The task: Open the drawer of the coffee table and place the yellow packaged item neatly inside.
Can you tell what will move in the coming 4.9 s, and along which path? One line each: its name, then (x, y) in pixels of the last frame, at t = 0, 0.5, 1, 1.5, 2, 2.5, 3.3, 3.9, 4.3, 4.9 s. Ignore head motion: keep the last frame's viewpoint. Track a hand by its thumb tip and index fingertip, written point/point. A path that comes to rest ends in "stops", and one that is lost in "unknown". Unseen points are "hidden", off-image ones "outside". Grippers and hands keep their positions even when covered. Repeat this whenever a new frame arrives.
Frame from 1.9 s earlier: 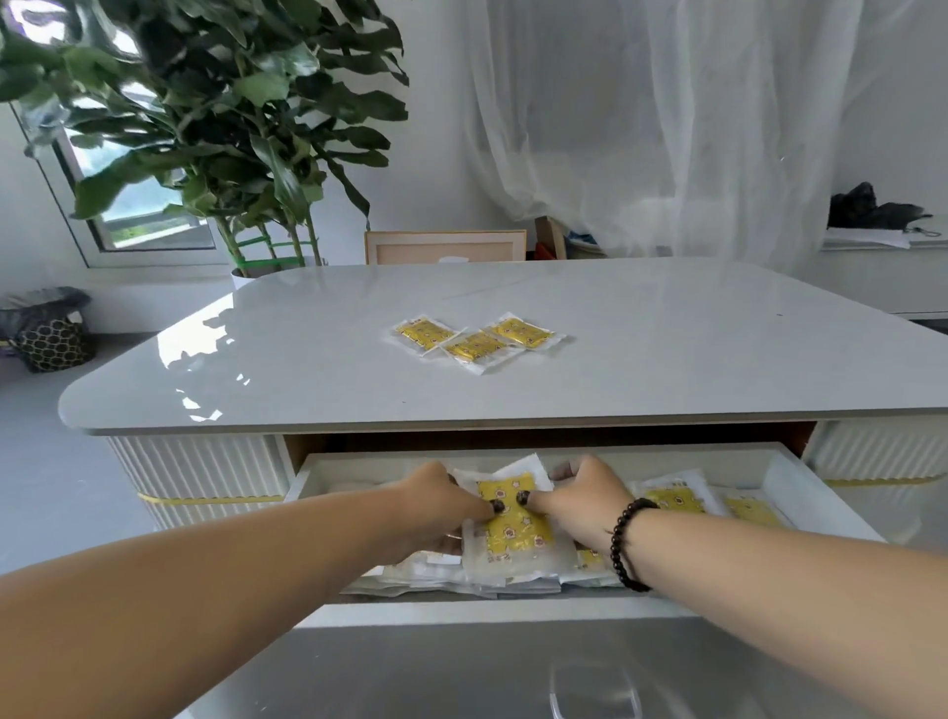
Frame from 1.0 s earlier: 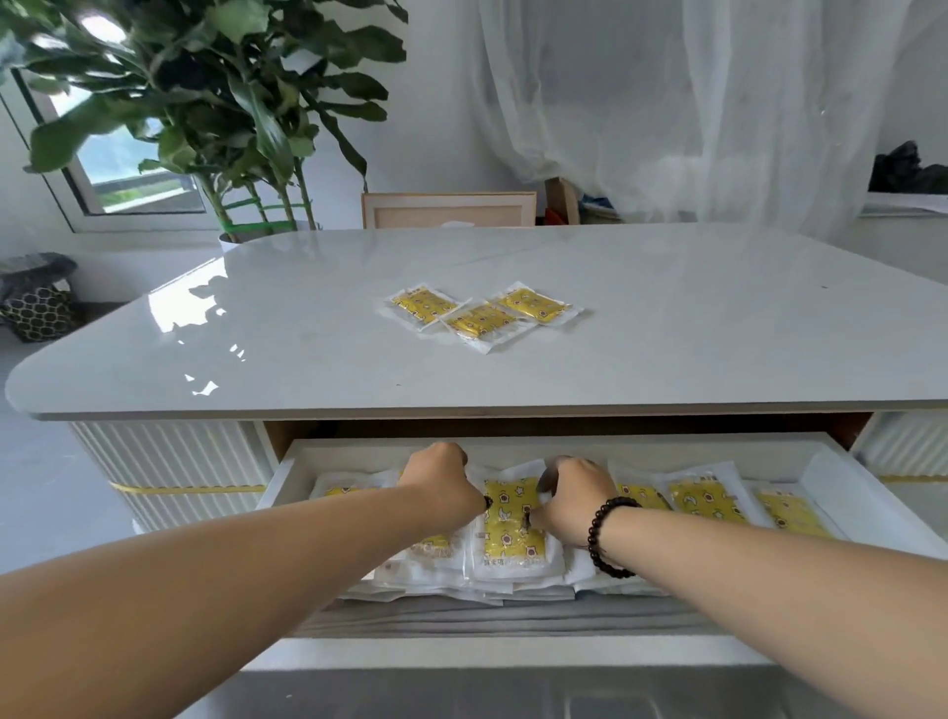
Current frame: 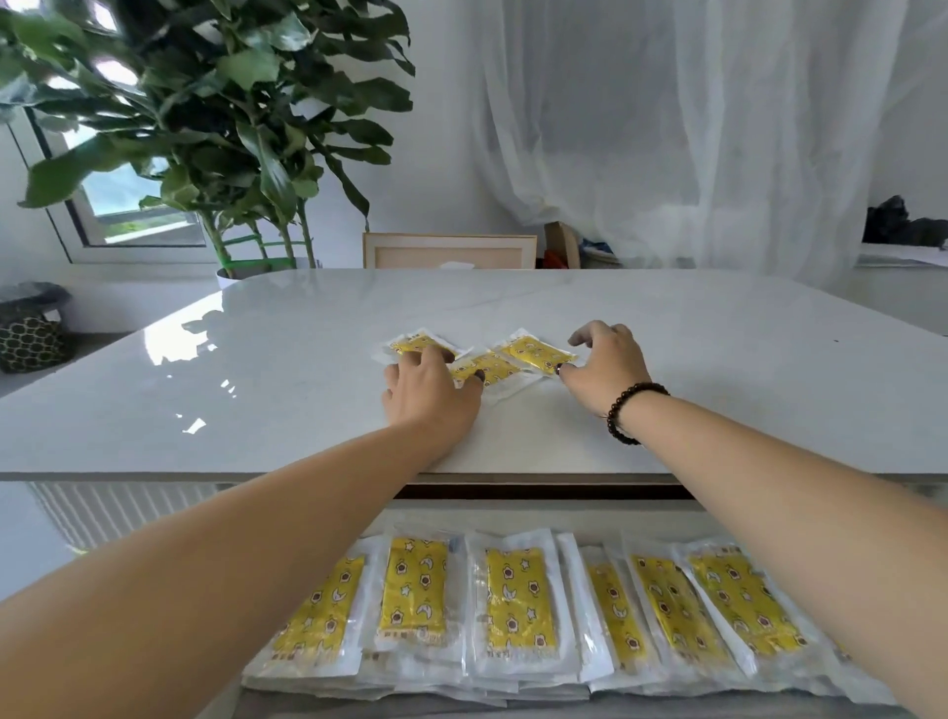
pair of yellow packets: (456, 359) (464, 358) (469, 403) (437, 388) (467, 387) (477, 377) (682, 438) (584, 454) (469, 715) (548, 694)
yellow packet in clear wrapper: (538, 354) (530, 351) (544, 357) (556, 348) (567, 351) (586, 380) (815, 435) (876, 493) (841, 712) (720, 496)
left hand: (473, 371)/(447, 352) (504, 374)/(466, 344) (472, 433)/(453, 398) (457, 380)/(418, 381) (483, 393)/(448, 359) (500, 382)/(473, 372) (618, 407)/(649, 474) (521, 379)/(541, 415) (656, 525)/(625, 563) (625, 498)/(549, 576)
right hand: (565, 361)/(572, 339) (523, 360)/(539, 342) (542, 371)/(559, 339) (558, 364)/(564, 325) (572, 367)/(554, 349) (547, 312)/(563, 393) (739, 427)/(735, 443) (851, 442)/(822, 461) (744, 534)/(724, 539) (735, 482)/(710, 443)

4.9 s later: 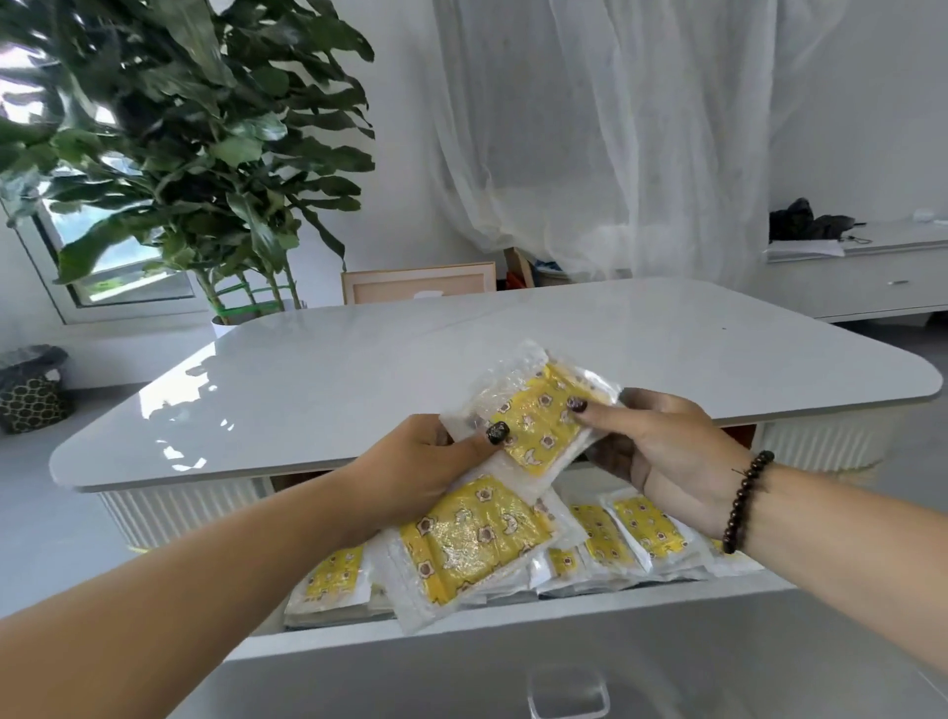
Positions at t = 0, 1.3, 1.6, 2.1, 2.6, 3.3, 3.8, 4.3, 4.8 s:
pair of yellow packets: (471, 537) (506, 544) (493, 538) (542, 511) (562, 500) (349, 545) (339, 556) (328, 574) hidden
yellow packet in clear wrapper: (542, 417) (714, 509) (703, 520) hidden hidden (674, 496) (674, 496) hidden hidden
left hand: (504, 429)/(475, 485) (512, 475)/(519, 496) (499, 474)/(504, 496) (518, 482)/(515, 477) (453, 499)/(457, 496) (330, 522)/(330, 516) (323, 523)/(318, 505) (381, 507)/(381, 503) (386, 647)/(382, 622)
right hand: (566, 415)/(570, 401) (729, 497)/(717, 464) (699, 550)/(681, 506) (559, 483)/(559, 499) (568, 517)/(564, 510) (411, 547)/(410, 530) (413, 549)/(407, 542) (466, 537)/(456, 541) (594, 626)/(592, 604)

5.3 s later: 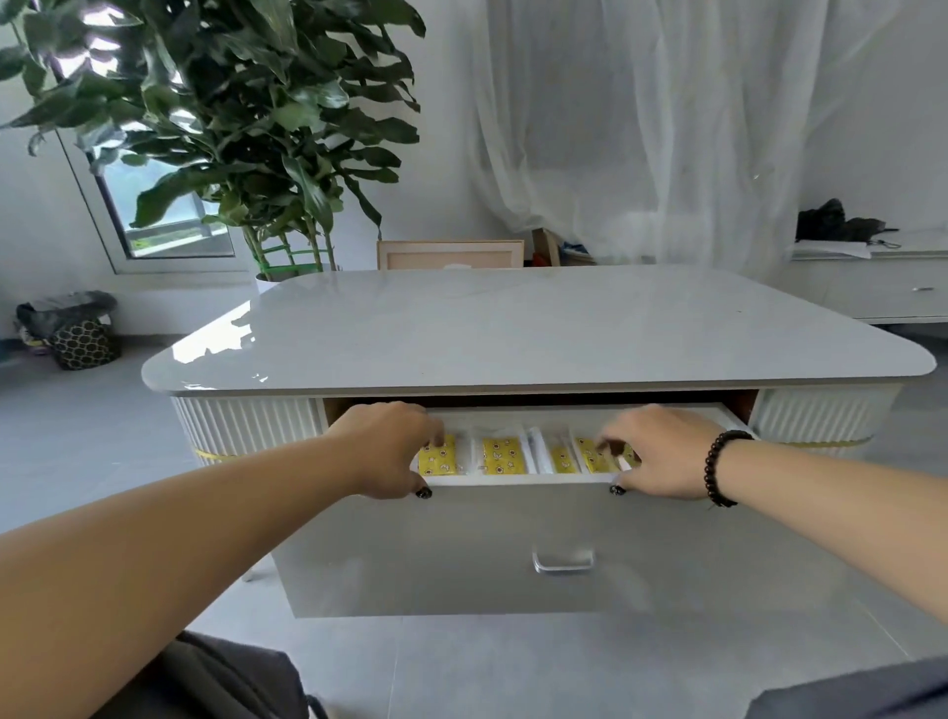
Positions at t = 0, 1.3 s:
white coffee table drawer: (555, 504) (533, 441)
left hand: (435, 483)/(445, 435) (446, 393)/(430, 365)
right hand: (605, 479)/(592, 448) (572, 401)/(567, 373)

